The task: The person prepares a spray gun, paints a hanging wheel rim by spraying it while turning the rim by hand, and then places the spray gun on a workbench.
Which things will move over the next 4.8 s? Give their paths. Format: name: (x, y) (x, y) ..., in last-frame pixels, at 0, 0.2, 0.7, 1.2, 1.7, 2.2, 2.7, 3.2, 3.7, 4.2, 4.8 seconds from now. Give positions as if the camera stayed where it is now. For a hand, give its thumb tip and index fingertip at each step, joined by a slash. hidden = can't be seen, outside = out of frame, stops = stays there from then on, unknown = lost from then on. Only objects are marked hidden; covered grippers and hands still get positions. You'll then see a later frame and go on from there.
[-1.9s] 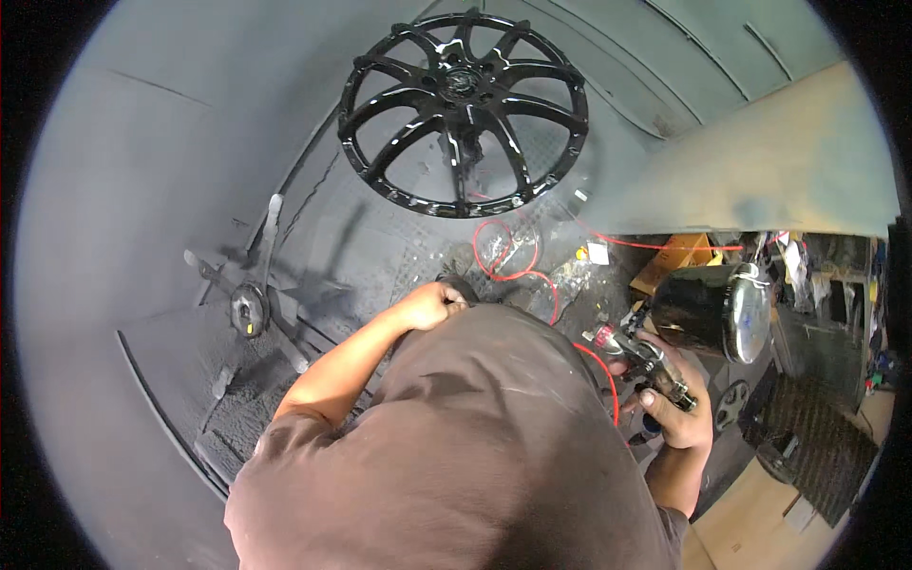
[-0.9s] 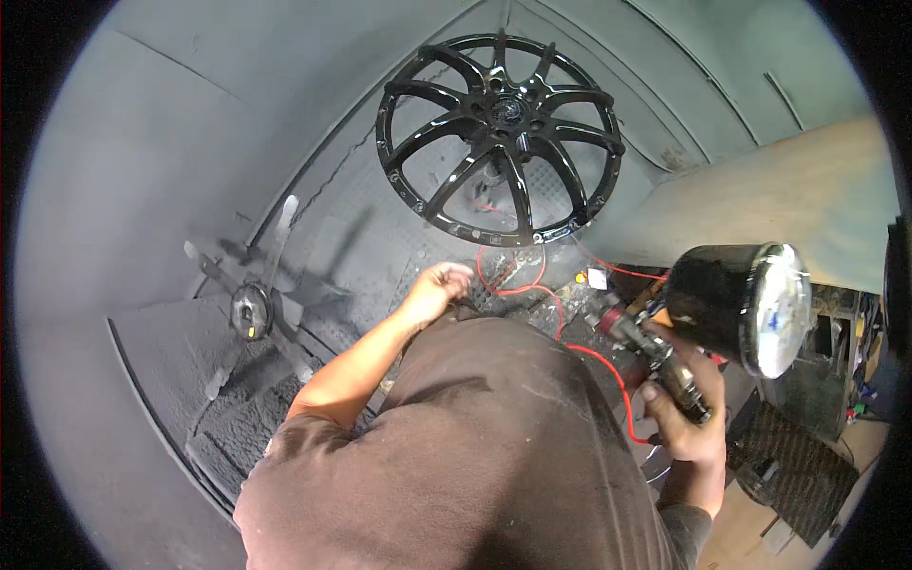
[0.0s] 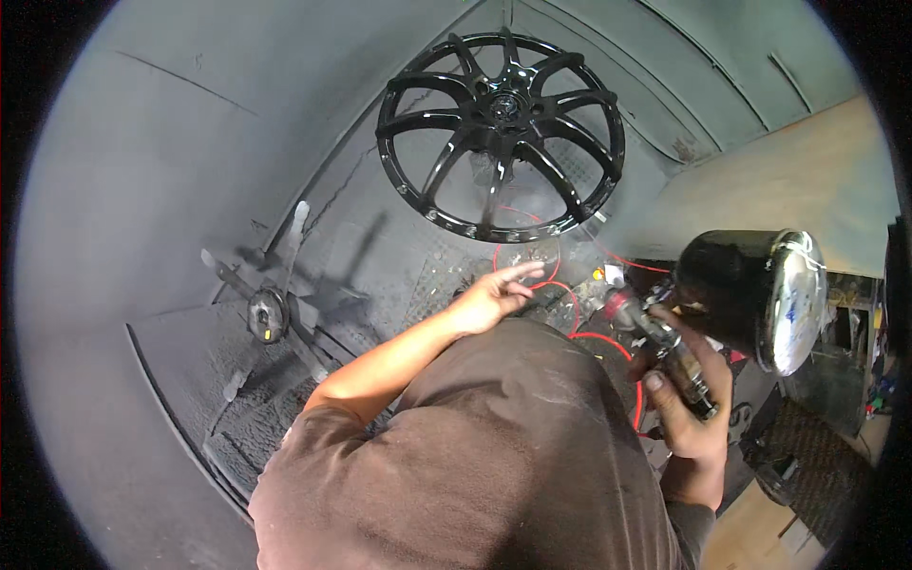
spray gun with metal cup: (677, 332) (710, 327) (660, 336) (692, 316) (638, 349) (706, 306) (642, 341) (646, 335) (706, 327) (704, 349) (737, 342)
left hand: (524, 296)/(532, 256) (496, 282)/(496, 250) (499, 274)/(495, 237) (453, 260)/(445, 227) (515, 311)/(533, 268) (471, 262)/(463, 237) (501, 296)/(509, 260) (503, 269)/(504, 246) (550, 272)/(558, 247) (533, 277)/(543, 244) (447, 253)/(450, 238)
right hand: (647, 380)/(654, 322) (677, 366)/(695, 308) (638, 393)/(635, 340) (665, 363)/(678, 306) (623, 404)/(622, 350) (673, 353)/(688, 292) (624, 399)/(626, 343) (629, 391)/(633, 331) (675, 353)/(697, 309) (679, 389)/(684, 333) (716, 357)/(731, 326)

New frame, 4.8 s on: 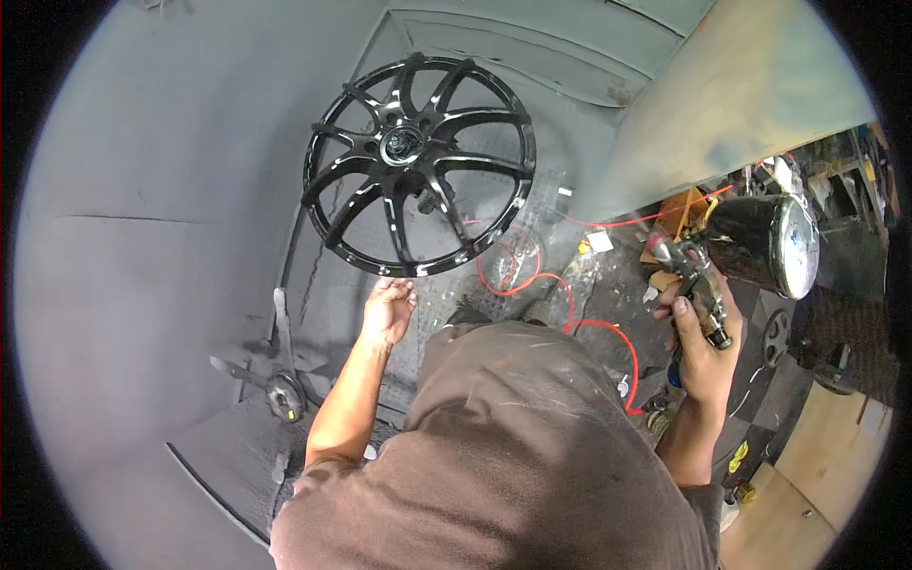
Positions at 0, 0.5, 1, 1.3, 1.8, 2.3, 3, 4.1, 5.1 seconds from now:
spray gun with metal cup: (704, 271) (680, 278) (669, 284) (679, 278) (664, 289) (682, 269) (686, 271) (627, 202) (573, 165)
left hand: (407, 290)/(404, 276) (448, 294)/(446, 271) (377, 282)/(367, 269) (435, 297)/(430, 281) (342, 273)/(338, 258) (347, 287)/(390, 272) (329, 281)/(360, 258) (367, 283)/(394, 273) (288, 237)/(320, 212)
right hand: (681, 298)/(692, 255) (650, 309)/(660, 262) (644, 333)/(642, 275) (652, 312)/(660, 261) (646, 332)/(642, 276) (663, 299)/(673, 252) (660, 307)/(670, 262) (606, 289)/(614, 198) (559, 258)/(549, 181)

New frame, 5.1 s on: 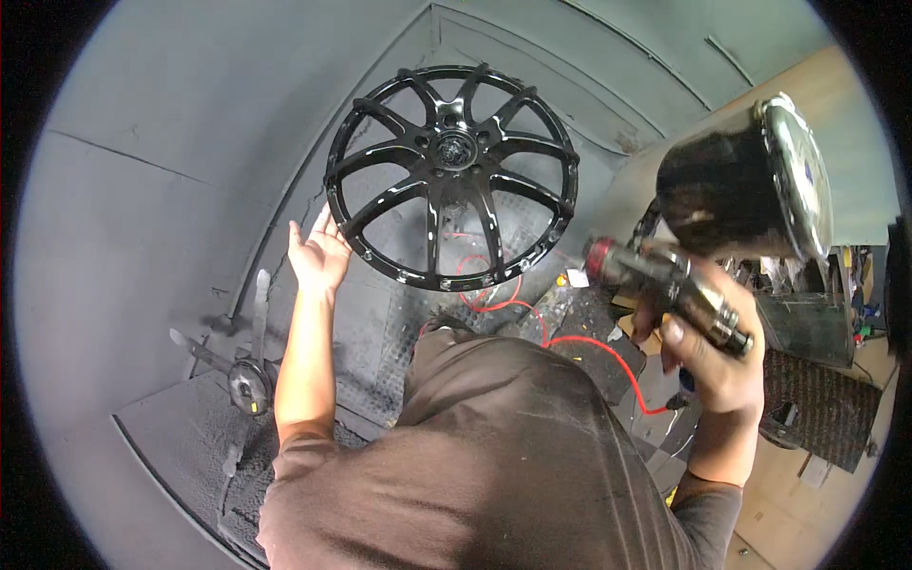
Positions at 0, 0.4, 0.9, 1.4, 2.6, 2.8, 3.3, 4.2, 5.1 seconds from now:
black spoked wheel rim: (455, 164) (450, 165) (451, 167) (460, 167) (451, 166) (448, 165) (468, 184) stops
spray gun with metal cup: (681, 264) (729, 258) (727, 276) (728, 324) (606, 302) (591, 214) (709, 226) (677, 262) (691, 329)
red air hose: (543, 328) (543, 328) (543, 328) (543, 328) (543, 328) (543, 328) (543, 328) (567, 308) (624, 349)
left hand: (292, 220)/(333, 200) (311, 224)/(332, 213) (427, 314)/(432, 284) (433, 322)/(435, 295) (461, 313)/(465, 292) (453, 316)/(463, 293) (457, 336)/(468, 323) (577, 350)/(567, 348) (647, 425)/(640, 425)
right hand: (656, 337)/(651, 265) (716, 312)/(718, 242) (714, 325)/(711, 258) (721, 355)/(717, 311) (597, 360)/(580, 306) (575, 286)/(566, 224) (690, 262)/(699, 219) (656, 282)/(668, 245) (678, 337)/(680, 322)

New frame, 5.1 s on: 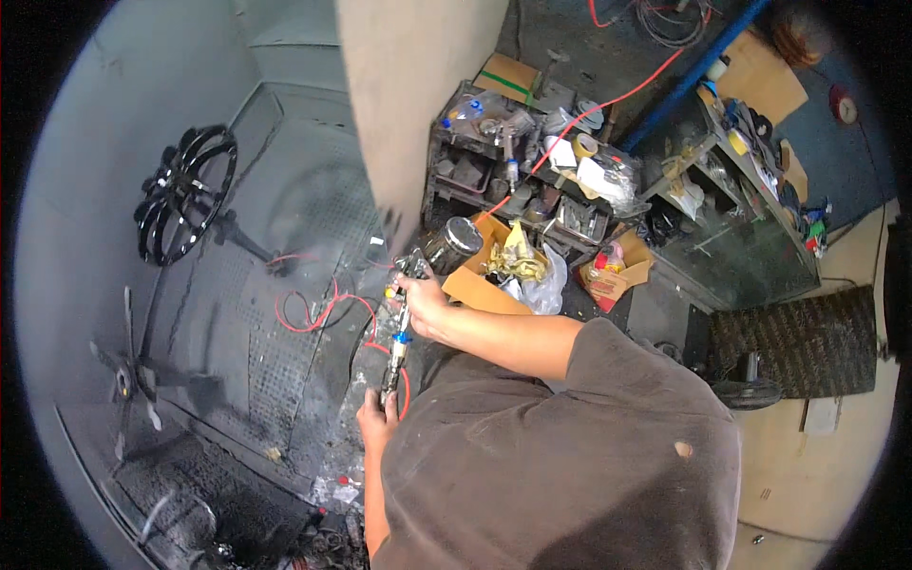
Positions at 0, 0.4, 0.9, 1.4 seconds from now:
spray gun with metal cup: (422, 268) (544, 202) (614, 188) (617, 188)
red air hose: (370, 316) (380, 320) (401, 293) (386, 298)
left hand: (391, 394)/(382, 395) (408, 391)/(397, 385) (411, 399)/(405, 388) (443, 417)/(436, 406)
right hand: (395, 278)/(401, 264) (535, 200)/(542, 190) (603, 187)/(601, 191) (609, 190)/(624, 194)

